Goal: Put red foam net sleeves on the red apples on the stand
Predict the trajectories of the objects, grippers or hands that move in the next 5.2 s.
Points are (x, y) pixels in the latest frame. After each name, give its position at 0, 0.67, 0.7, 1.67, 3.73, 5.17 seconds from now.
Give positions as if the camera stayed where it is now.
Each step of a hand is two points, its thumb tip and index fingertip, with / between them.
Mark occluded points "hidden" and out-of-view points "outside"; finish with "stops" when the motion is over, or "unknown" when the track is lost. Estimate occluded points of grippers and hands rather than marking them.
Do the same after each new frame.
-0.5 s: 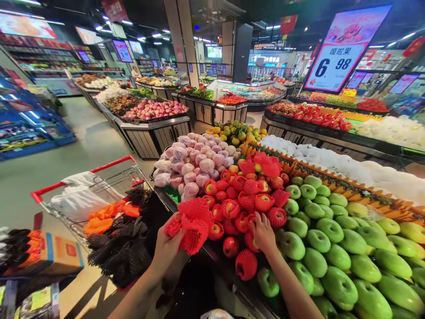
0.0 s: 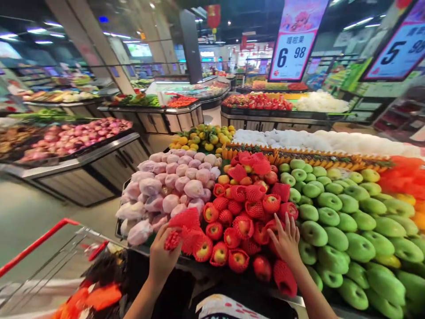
bunch of red foam net sleeves: (187, 231) (233, 217) (233, 218) hidden (223, 205) (223, 205)
red foam net sleeve: hidden hidden hidden (283, 227) (277, 212) (252, 255)
red apple: hidden hidden hidden hidden (263, 210) (252, 259)
left hand: (179, 234)/(181, 231) (230, 223)/(227, 207) (231, 223)/(227, 207) unknown
right hand: (270, 229)/(275, 216) (274, 235)/(279, 222) (274, 236)/(279, 222) (297, 227)/(296, 226) (261, 222)/(264, 198) (265, 250)/(267, 248)

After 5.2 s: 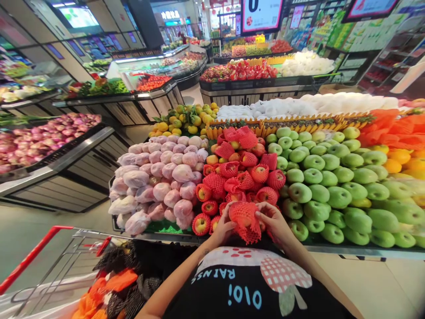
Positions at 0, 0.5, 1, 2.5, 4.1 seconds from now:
red foam net sleeve: (244, 221) (251, 224) (238, 229) (295, 248) (244, 169)
red apple: (245, 224) (250, 231) (238, 233) (295, 250) (241, 164)
left hand: (237, 224)/(238, 200) (237, 221)/(247, 212) unknown
right hand: (255, 214)/(258, 212) (261, 209)/(259, 213) (253, 219)/(254, 206) (296, 244)/(287, 234) (237, 177)/(242, 154)

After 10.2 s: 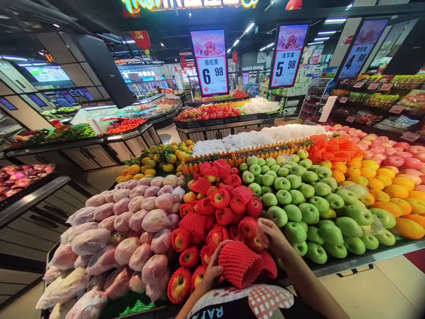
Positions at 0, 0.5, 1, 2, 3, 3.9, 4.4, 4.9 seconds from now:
red foam net sleeve: (239, 263) (239, 264) (224, 250) (233, 245) (229, 259) (250, 185) (236, 170) (226, 173)
red apple: (256, 239) (242, 247) (228, 253) (233, 248) (229, 259) (251, 191) (237, 171) (226, 174)
left hand: (222, 266)/(233, 243) (222, 273)/(228, 252) (210, 256)/(218, 252) (226, 264)/(220, 238) (216, 253)/(212, 255) (211, 255)/(213, 243) (201, 247)/(204, 237) (199, 246)/(202, 240)
right hand: (254, 230)/(252, 237) (236, 236)/(239, 239) (237, 237)/(231, 229) (232, 260)/(231, 226) (234, 255)/(222, 248) (255, 181)/(247, 180) (240, 176)/(237, 166) (227, 175)/(228, 168)

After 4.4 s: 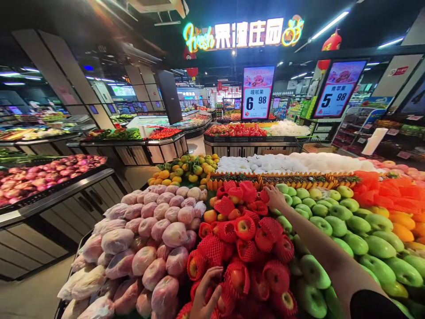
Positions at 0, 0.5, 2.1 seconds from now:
red foam net sleeve: (264, 197) (252, 197) (258, 204)
red apple: (264, 198) (252, 199) (259, 207)
left hand: (219, 285)/(222, 273) (216, 283)/(219, 275) outside
right hand: (267, 204)/(265, 192) (252, 200)/(254, 193) (268, 307)/(277, 296)

